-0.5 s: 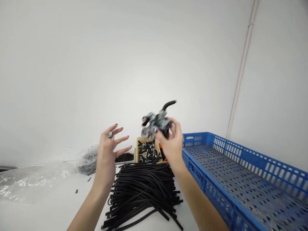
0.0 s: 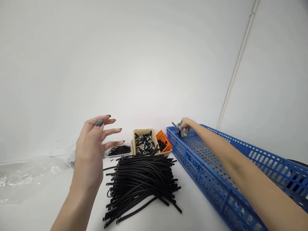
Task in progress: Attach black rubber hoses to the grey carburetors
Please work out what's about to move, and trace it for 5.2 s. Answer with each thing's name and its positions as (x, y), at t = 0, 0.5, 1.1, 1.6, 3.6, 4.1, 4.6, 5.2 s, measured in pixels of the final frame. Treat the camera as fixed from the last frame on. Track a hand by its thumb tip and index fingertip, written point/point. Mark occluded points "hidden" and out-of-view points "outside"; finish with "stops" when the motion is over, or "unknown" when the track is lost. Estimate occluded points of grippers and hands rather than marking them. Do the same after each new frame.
grey carburetor with black hoses: (183, 131) (183, 136) (182, 141) (182, 141) (182, 141) hidden hidden hidden
grey carburetor: hidden hidden hidden (51, 202) hidden (72, 207) outside outside
short curved black hose with metal cap: hidden hidden hidden hidden hidden (195, 204) (196, 213) (176, 210)
left hand: (106, 120)/(110, 118) (118, 122)/(121, 124) (126, 125)/(127, 126) (134, 128)/(135, 133) unknown
right hand: (178, 127)/(180, 125) (175, 142)/(175, 137) (162, 100)/(161, 99) (146, 137)/(142, 134) (169, 158)/(166, 154) (194, 212)/(190, 204) (195, 217)/(187, 203) (176, 218)/(166, 203)

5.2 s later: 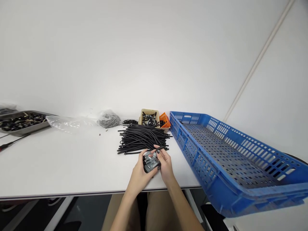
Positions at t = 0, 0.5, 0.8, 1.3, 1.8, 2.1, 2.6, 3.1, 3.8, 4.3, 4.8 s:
grey carburetor: (151, 162) (151, 165) (151, 165) (151, 166) (151, 166) (151, 166) (151, 166) (151, 166) (150, 167) stops
left hand: (156, 167)/(147, 150) (155, 166)/(148, 152) (155, 167)/(149, 153) (156, 167)/(149, 153) (156, 167)/(150, 154) (155, 166)/(149, 155) (156, 167)/(150, 155) (155, 167)/(150, 155) (155, 167)/(150, 156) (155, 168)/(151, 156) (157, 172)/(153, 158)
right hand: (157, 151)/(154, 147) (156, 152)/(153, 145) (156, 152)/(153, 145) (156, 154)/(154, 147) (157, 155)/(155, 150) (155, 156)/(154, 149) (157, 155)/(155, 152) (160, 152)/(153, 152) (156, 156)/(156, 152) (155, 157)/(154, 152) (158, 159)/(155, 157)

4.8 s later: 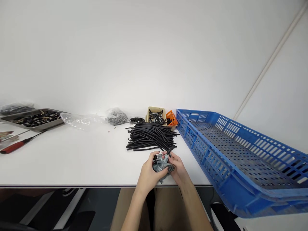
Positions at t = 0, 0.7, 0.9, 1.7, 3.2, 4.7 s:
short curved black hose with metal cap: (170, 151) (167, 149) (167, 149) (162, 146) (159, 144) (161, 147)
long black rubber hose: hidden hidden hidden hidden (205, 170) (155, 181)
left hand: (167, 167)/(162, 154) (164, 166)/(160, 155) (163, 167)/(159, 155) (160, 160)/(155, 153) (160, 157)/(153, 154) (145, 154)/(152, 154)
right hand: (167, 155)/(164, 153) (169, 126)/(166, 124) (150, 119)/(148, 120) (143, 118)/(144, 117) (169, 172)/(168, 178) (160, 173)/(159, 154)

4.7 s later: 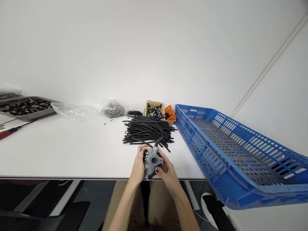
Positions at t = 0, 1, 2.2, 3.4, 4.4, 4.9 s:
grey carburetor: (153, 162) (154, 162) (156, 157) (150, 151) stops
short curved black hose with metal cap: (158, 142) (157, 143) (160, 138) (154, 135) (151, 135) (150, 135)
long black rubber hose: (151, 175) (140, 149) (158, 168) (158, 159) (154, 155) (152, 156)
left hand: (142, 148)/(149, 148) (146, 147)/(151, 146) (153, 151)/(149, 139) (156, 150)/(147, 141) (149, 145)/(145, 141) (145, 145)/(144, 141)
right hand: (156, 168)/(156, 148) (151, 168)/(152, 150) (161, 151)/(157, 144) (163, 165)/(158, 165) (161, 158)/(158, 157) (156, 157)/(156, 158)

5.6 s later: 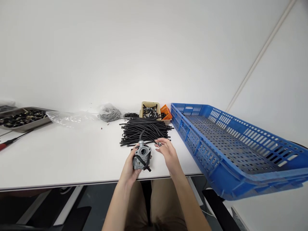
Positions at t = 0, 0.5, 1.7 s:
grey carburetor: (142, 157) (144, 162) (146, 165)
short curved black hose with metal cap: (141, 137) (146, 141) (149, 143)
long black rubber hose: (143, 162) (142, 170) (144, 174)
left hand: (139, 148)/(141, 144) (141, 151)/(147, 149) (144, 152)/(147, 149)
right hand: (158, 144)/(157, 140) (145, 139)/(145, 137) (145, 147)/(145, 142)

